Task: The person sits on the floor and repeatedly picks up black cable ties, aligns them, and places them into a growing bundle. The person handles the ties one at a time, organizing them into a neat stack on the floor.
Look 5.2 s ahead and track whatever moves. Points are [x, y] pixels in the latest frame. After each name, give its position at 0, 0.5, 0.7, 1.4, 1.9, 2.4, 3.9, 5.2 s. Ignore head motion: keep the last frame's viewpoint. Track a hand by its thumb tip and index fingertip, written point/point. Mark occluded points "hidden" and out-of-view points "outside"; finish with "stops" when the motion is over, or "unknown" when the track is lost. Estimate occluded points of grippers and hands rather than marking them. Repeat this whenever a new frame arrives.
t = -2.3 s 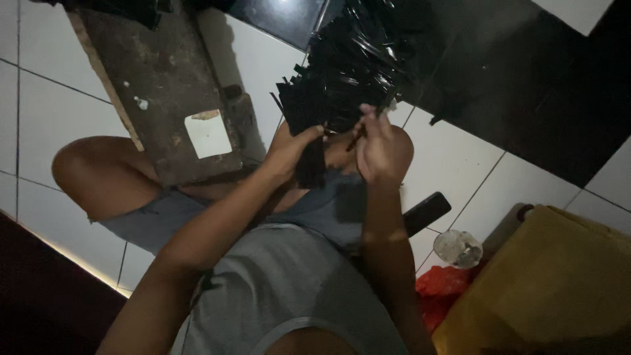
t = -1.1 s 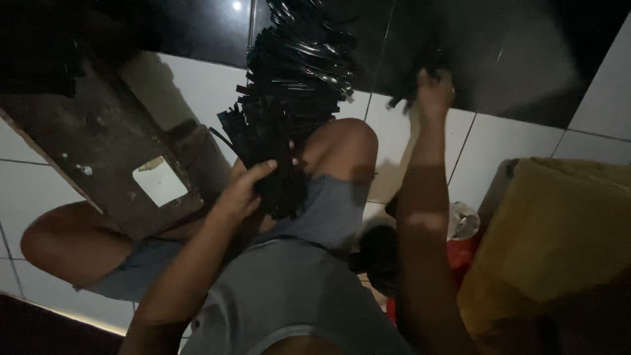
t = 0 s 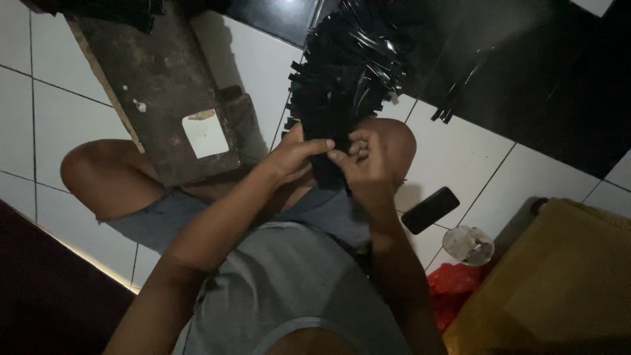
black tie strip: hidden [348, 136] [349, 128] [352, 138] [440, 109] hidden hidden hidden
black tie strip: hidden hidden hidden hidden hidden hidden [356, 136] [442, 114]
left hand: [329, 143]/[331, 123] [324, 139]/[330, 120] [332, 140]/[336, 121] [339, 151]/[338, 120] [332, 140]/[335, 114] [339, 137]/[346, 120] [347, 140]/[350, 121] [336, 137]/[343, 118]
right hand: [332, 153]/[349, 137] [354, 142]/[355, 135] [340, 160]/[348, 149] [343, 156]/[347, 149] [437, 104]/[440, 101] [395, 119]/[403, 107] [367, 144]/[375, 133] [455, 95]/[461, 89]

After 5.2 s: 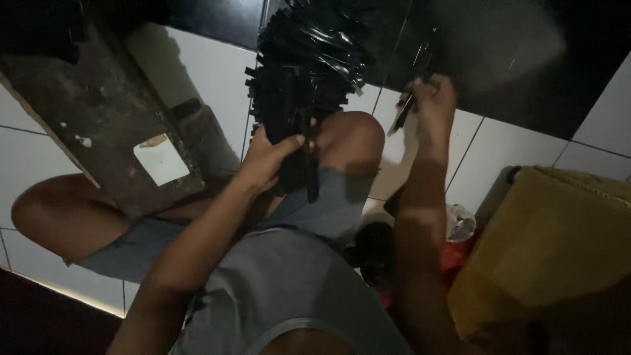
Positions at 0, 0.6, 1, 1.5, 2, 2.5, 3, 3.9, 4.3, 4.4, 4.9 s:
few black tie strips: hidden [316, 133] [336, 134] [343, 127] [344, 135] [336, 131] [332, 132] [373, 121] [416, 84] hidden hidden
left hand: [303, 140]/[307, 120] [305, 134]/[305, 115] [309, 143]/[302, 123] [314, 152]/[310, 134] [320, 147]/[312, 129] [320, 150]/[316, 134] [321, 149]/[314, 134] [308, 144]/[304, 137] [306, 142]/[303, 135] [309, 140]/[305, 130] [314, 147]/[316, 133]
right hand: [416, 83]/[422, 77] [313, 155]/[321, 142] [339, 134]/[329, 126] [328, 141]/[327, 137] [329, 142]/[333, 138] [328, 146]/[325, 134] [327, 143]/[328, 134] [388, 105]/[387, 102] [421, 84]/[430, 75] [381, 112]/[386, 101] [339, 144]/[336, 139]

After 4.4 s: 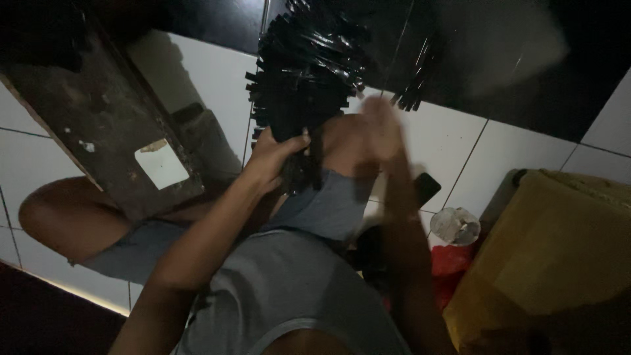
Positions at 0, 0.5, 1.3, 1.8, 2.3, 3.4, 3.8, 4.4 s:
bundle of black ties: [294, 143] [301, 145] [307, 145] [296, 145] [302, 142] [301, 144] [298, 143] [294, 147]
few black tie strips: hidden [348, 130] [352, 138] [401, 116] hidden hidden hidden hidden
few black tie strips: hidden hidden hidden hidden hidden [326, 152] [349, 138] [428, 101]
right hand: [380, 113]/[385, 102] [338, 145]/[335, 140] [336, 149]/[336, 146] [397, 110]/[407, 95] [393, 102]/[401, 94] [335, 145]/[334, 145] [357, 135]/[352, 129] [449, 83]/[443, 79]

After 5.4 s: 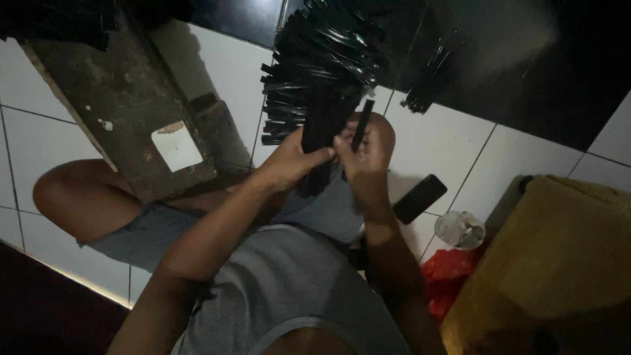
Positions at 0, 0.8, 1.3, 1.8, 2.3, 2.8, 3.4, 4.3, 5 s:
bundle of black ties: [320, 140] [315, 140] [307, 140] [317, 141] [315, 140] [314, 139] [322, 139] [318, 136] [312, 139]
few black tie strips: [359, 133] [377, 132] [452, 94] hidden hidden hidden hidden hidden hidden
few black tie strips: hidden hidden hidden [351, 120] [364, 127] [371, 130] [370, 134] hidden hidden
left hand: [333, 152]/[335, 139] [331, 150]/[323, 132] [323, 149]/[320, 138] [328, 153]/[328, 131] [330, 149]/[331, 132] [329, 145]/[327, 133] [341, 155]/[335, 137] [327, 144]/[325, 129] [333, 147]/[333, 124]
right hand: [339, 140]/[346, 129] [365, 135]/[367, 126] [457, 80]/[460, 70] [337, 135]/[339, 130] [352, 134]/[348, 129] [350, 133]/[350, 127] [345, 138]/[343, 134] [410, 105]/[399, 90] [332, 140]/[340, 127]

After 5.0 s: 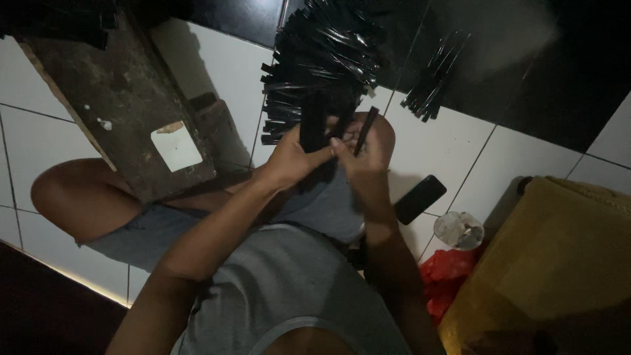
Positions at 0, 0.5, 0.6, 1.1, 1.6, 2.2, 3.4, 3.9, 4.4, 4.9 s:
bundle of black ties: [317, 140] [321, 141] [323, 141] [311, 138] [322, 140] [316, 141] [294, 125] [300, 132] [316, 138] [315, 140]
few black tie strips: [363, 136] [367, 141] [369, 140] [412, 116] hidden hidden hidden hidden hidden hidden
few black tie strips: hidden hidden hidden hidden hidden [365, 144] [379, 140] [449, 93] hidden hidden
left hand: [337, 148]/[337, 125] [339, 159]/[336, 136] [338, 159]/[334, 140] [329, 156]/[323, 123] [338, 155]/[335, 130] [333, 145]/[336, 140] [308, 120]/[304, 110] [312, 129]/[311, 124] [333, 141]/[329, 118] [328, 143]/[327, 121]
right hand: [337, 141]/[345, 128] [345, 141]/[346, 133] [347, 141]/[347, 136] [421, 101]/[422, 95] [358, 123]/[358, 111] [348, 132]/[343, 129] [385, 131]/[379, 119] [458, 77]/[464, 67] [362, 129]/[372, 108] [356, 144]/[353, 138]

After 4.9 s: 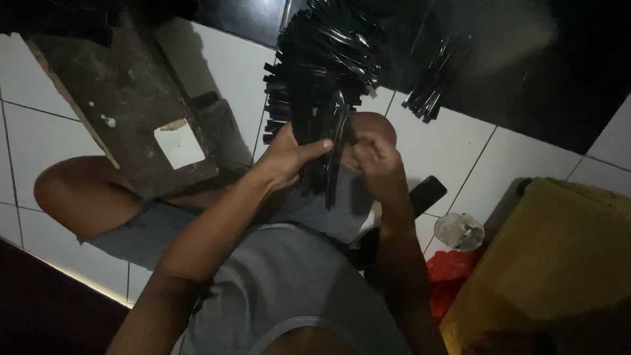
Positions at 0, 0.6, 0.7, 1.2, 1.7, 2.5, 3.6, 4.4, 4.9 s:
bundle of black ties: [317, 141] [302, 130] [304, 130] [311, 129] [317, 127] [314, 131] [311, 136] [319, 131] [315, 139]
black tie strip: [336, 153] [407, 119] [433, 105] hidden hidden hidden hidden hidden hidden
black tie strip: hidden hidden hidden hidden [346, 131] [352, 133] [434, 91] hidden hidden
black tie strip: hidden hidden hidden hidden hidden hidden hidden [346, 126] [374, 142]
left hand: [330, 144]/[329, 122] [319, 130]/[312, 116] [318, 130]/[314, 118] [325, 133]/[323, 123] [328, 132]/[323, 125] [333, 141]/[327, 117] [329, 146]/[325, 118] [335, 147]/[331, 138] [329, 144]/[327, 129]
right hand: [358, 145]/[355, 139] [398, 120]/[415, 109] [426, 101]/[444, 93] [348, 129]/[355, 117] [350, 138]/[348, 135] [342, 158]/[348, 144] [428, 95]/[444, 83] [344, 144]/[344, 137] [374, 141]/[371, 141]

